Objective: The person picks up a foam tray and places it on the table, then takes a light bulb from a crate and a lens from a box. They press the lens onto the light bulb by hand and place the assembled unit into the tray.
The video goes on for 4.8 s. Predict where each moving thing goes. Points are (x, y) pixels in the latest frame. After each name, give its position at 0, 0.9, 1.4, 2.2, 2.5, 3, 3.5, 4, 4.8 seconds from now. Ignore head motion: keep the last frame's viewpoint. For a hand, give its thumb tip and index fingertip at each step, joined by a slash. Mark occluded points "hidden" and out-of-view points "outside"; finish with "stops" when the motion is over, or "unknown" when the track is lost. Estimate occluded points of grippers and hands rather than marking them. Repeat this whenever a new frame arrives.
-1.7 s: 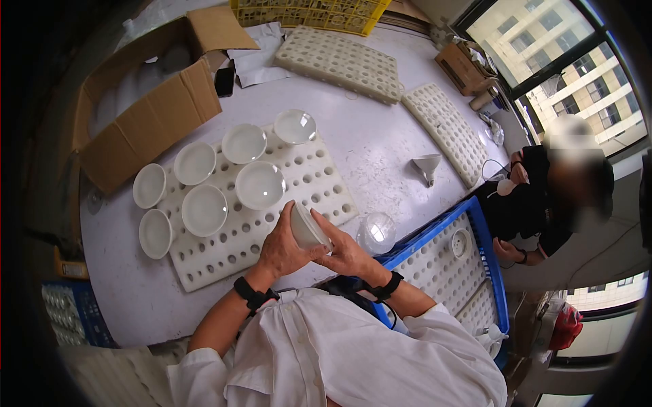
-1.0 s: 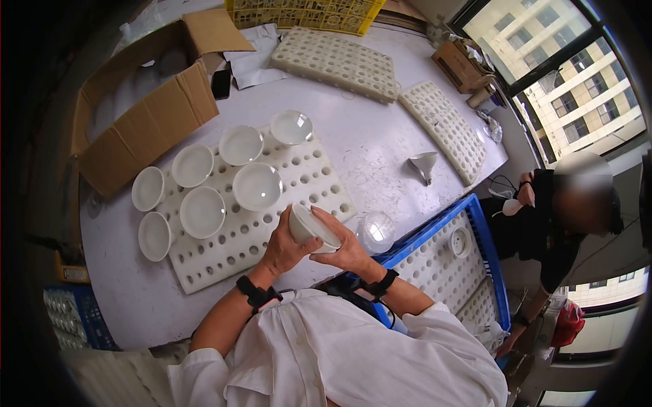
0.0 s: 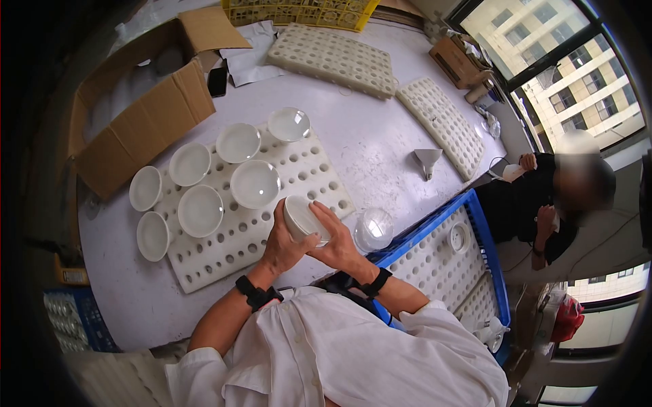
white cone-shaped light bulb with lens: (304, 221) (293, 217) (303, 217) (299, 219) (301, 219) (322, 198) (306, 167) (308, 162) (308, 162)
white cone-shaped light bulb: (427, 161) (427, 161) (427, 161) (427, 161) (427, 161) (427, 161) (443, 147) (437, 145) (362, 217)
left hand: (314, 236)/(289, 199) (303, 235)/(279, 198) (303, 228)/(281, 193) (266, 217)/(291, 208) (287, 217)/(293, 203) (320, 203)/(311, 185) (306, 164)/(294, 163) (313, 179)/(304, 189) (300, 246)/(300, 229)
right hand: (302, 248)/(312, 204) (294, 245)/(304, 201) (298, 245)/(310, 201) (309, 248)/(326, 200) (316, 247)/(326, 198) (334, 196)/(331, 181) (425, 166)/(431, 164) (413, 168)/(417, 173) (365, 230)/(377, 202)

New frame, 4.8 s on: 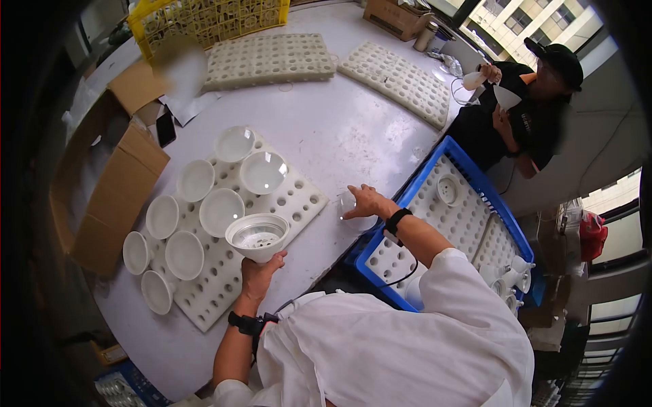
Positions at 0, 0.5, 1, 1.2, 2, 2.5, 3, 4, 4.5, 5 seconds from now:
white cone-shaped light bulb: (258, 238) (267, 245) (281, 247) (287, 249) (280, 252) (276, 244) (275, 244) (278, 254) (281, 268) (260, 267)
clear round plastic lens: (354, 206) (353, 205) (309, 221) (298, 241) (288, 244) (287, 234) (285, 237) (285, 250) (285, 265) (261, 266)
left hand: (278, 257)/(275, 241) (280, 265)/(274, 251) (280, 266)/(272, 253) (282, 266)/(274, 254) (286, 270)/(279, 257) (288, 265)/(283, 246) (286, 246)/(274, 229) (272, 248)/(272, 220) (266, 260)/(275, 227) (251, 260)/(256, 235)
right hand: (345, 217)/(349, 184) (351, 220)/(355, 186) (319, 244)/(305, 191) (314, 265)/(290, 206) (304, 265)/(284, 217) (299, 263)/(279, 215) (300, 266)/(273, 224) (299, 272)/(275, 246) (302, 276)/(282, 275) (292, 266)/(259, 252)

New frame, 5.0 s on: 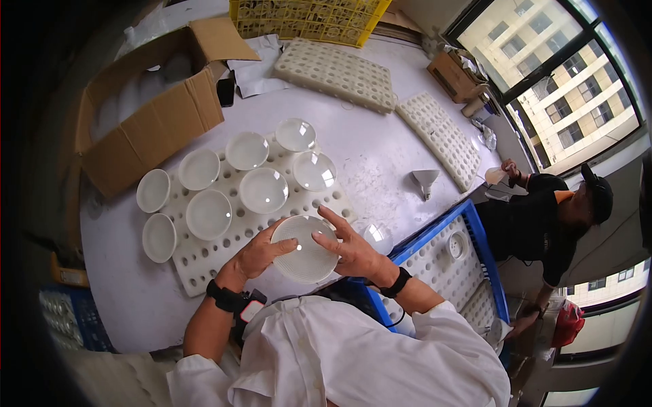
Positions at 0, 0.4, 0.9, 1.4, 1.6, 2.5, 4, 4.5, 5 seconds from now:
white cone-shaped light bulb: (305, 249) (285, 240) (292, 248) (281, 247) (278, 245) (273, 241) (180, 283) (180, 289) (180, 289)
white cone-shaped light bulb: (425, 181) (425, 181) (425, 181) (425, 181) (425, 181) (425, 181) (425, 181) (423, 178) (395, 162)
clear round plastic lens: (305, 249) (275, 236) (291, 248) (279, 246) (268, 244) (268, 240) (180, 282) (179, 289) (179, 289)
left hand: (296, 240)/(301, 221) (256, 226)/(287, 225) (282, 249)/(288, 220) (274, 244)/(276, 226) (252, 234)/(274, 230) (255, 239)/(269, 237) (174, 284)/(169, 281) (177, 313)/(186, 309) (266, 283)/(260, 272)
right hand: (322, 262)/(311, 235) (309, 259)/(303, 220) (310, 250)/(303, 222) (302, 246)/(295, 221) (292, 258)/(286, 225) (278, 247)/(273, 223) (404, 173)/(404, 167) (418, 190)/(422, 192) (378, 187)/(375, 188)

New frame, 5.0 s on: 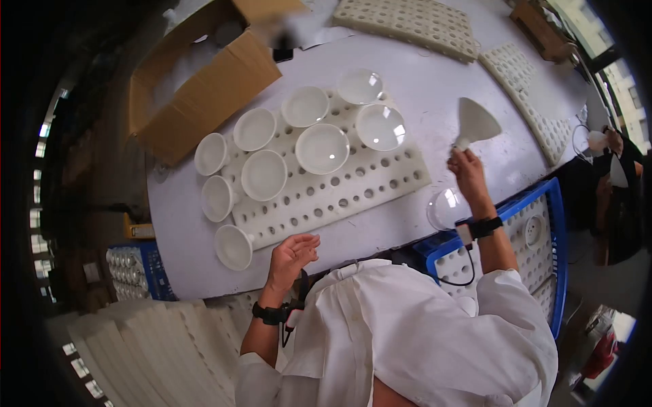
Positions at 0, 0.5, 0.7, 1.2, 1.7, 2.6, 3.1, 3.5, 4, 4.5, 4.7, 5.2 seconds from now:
white cone-shaped light bulb: (475, 123) (341, 211) (336, 208) (331, 212) (369, 222) (368, 216) (369, 224) (370, 226) (364, 210) (355, 212) (355, 215) (352, 204)
clear round plastic lens: (447, 209) (447, 209) (445, 205) (448, 197) (383, 222) (385, 209) (385, 220) (387, 223) (379, 205) (366, 199) (367, 201) (361, 196)
left hand: (313, 250)/(312, 237) (350, 235)/(352, 218) (347, 234)/(348, 216) (337, 235)/(335, 214) (349, 231)/(351, 217) (357, 236)/(354, 212) (382, 238)/(368, 203) (381, 245)/(369, 198) (380, 236)/(354, 180) (345, 196)/(361, 186) (339, 188)/(364, 189) (373, 216)/(340, 176)
right hand: (454, 150)/(451, 151) (395, 225)/(399, 198) (437, 219)/(452, 183) (437, 214)/(458, 173) (384, 260)/(386, 185) (372, 252)/(380, 183) (374, 251)/(375, 202) (373, 252)/(376, 210) (373, 242)/(369, 184) (362, 240)/(367, 181) (362, 240)/(362, 188) (358, 232)/(360, 188)

